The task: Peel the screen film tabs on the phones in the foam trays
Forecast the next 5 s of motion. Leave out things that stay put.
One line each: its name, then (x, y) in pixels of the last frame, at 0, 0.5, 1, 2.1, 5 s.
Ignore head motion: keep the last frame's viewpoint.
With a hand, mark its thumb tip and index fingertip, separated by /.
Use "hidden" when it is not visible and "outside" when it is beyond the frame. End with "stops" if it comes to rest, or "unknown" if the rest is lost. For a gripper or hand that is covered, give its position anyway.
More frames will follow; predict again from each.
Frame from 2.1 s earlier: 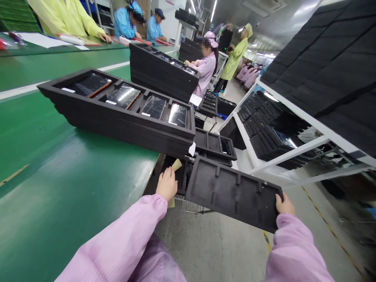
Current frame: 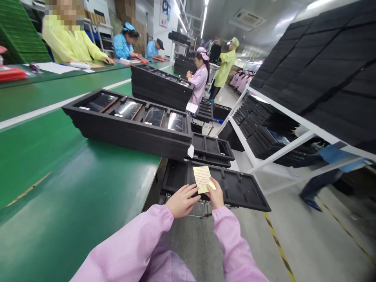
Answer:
left hand: (194, 203)/(200, 198) (104, 194)/(98, 179) unknown

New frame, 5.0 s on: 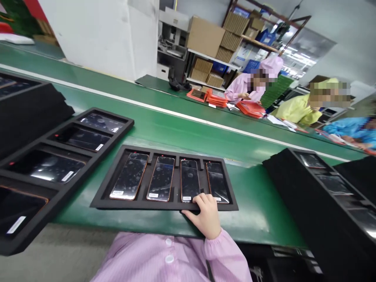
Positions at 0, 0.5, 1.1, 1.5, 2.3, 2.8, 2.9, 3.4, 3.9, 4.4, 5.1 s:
black foam tray holding four phones: (170, 180) (173, 180) (173, 178) (173, 175) (172, 171) (170, 169) (170, 168) (172, 166) (173, 169) (173, 170) (175, 175)
orange-edged smartphone: (217, 182) (219, 182) (211, 168) (209, 162) (200, 158) stops
clear screen film with red tab: (130, 175) (130, 174) (132, 174) (133, 174) (131, 174) (136, 173) (138, 173) (116, 183) (129, 172) (126, 174) (132, 173)
clear screen film with red tab: (190, 180) (190, 179) (185, 167) (179, 161) (167, 146) stops
clear screen film with red tab: (217, 182) (219, 182) (211, 168) (209, 162) (200, 158) stops
right hand: (184, 208)/(193, 206) (190, 209)/(194, 206) (168, 160)/(170, 158) (168, 159)/(171, 157) (136, 154)/(135, 154) (148, 155)/(147, 157) (148, 155)/(147, 157) (112, 187)/(98, 192) (134, 158)/(128, 156) (124, 161)/(119, 157) (168, 152)/(165, 153)

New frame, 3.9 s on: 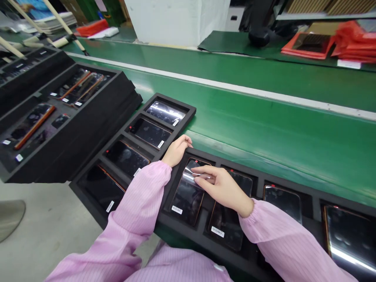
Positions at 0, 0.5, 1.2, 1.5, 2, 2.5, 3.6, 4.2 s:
black foam tray holding four phones: (256, 215) (255, 217) (256, 223) (256, 224) (253, 219) (254, 220) (257, 221) (252, 222)
clear screen film with red tab: (230, 215) (230, 215) (230, 215) (230, 215) (231, 210) (234, 208) (226, 216) (225, 214)
right hand: (196, 178)/(189, 172) (185, 182)/(179, 173) (248, 180)/(240, 177) (238, 186)/(241, 179) (235, 180)/(231, 174) (253, 188)/(253, 193) (232, 207)/(220, 203) (245, 208)/(230, 184)

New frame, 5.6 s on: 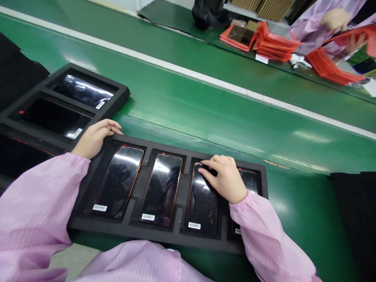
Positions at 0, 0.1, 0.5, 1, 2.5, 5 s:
clear screen film with red tab: (249, 188) (249, 188) (249, 188) (249, 188) (249, 188) (256, 215)
right hand: (200, 169)/(200, 165) (205, 168)/(201, 168) (227, 174)/(226, 178) (220, 170)/(217, 165) (208, 174)/(199, 168) (257, 190)/(254, 180)

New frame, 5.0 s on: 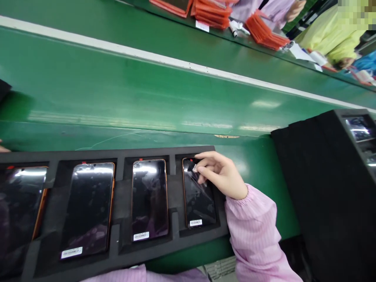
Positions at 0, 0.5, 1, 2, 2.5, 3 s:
orange-edged smartphone: (18, 215) (18, 215) (18, 215) outside outside outside
orange-edged smartphone: (199, 193) (199, 193) (199, 193) (205, 195) (183, 213) (183, 213)
right hand: (198, 169)/(197, 158) (196, 168)/(193, 164) (190, 189)/(193, 167) (210, 204)/(228, 174) (154, 214)/(164, 186) (128, 208)/(142, 177)

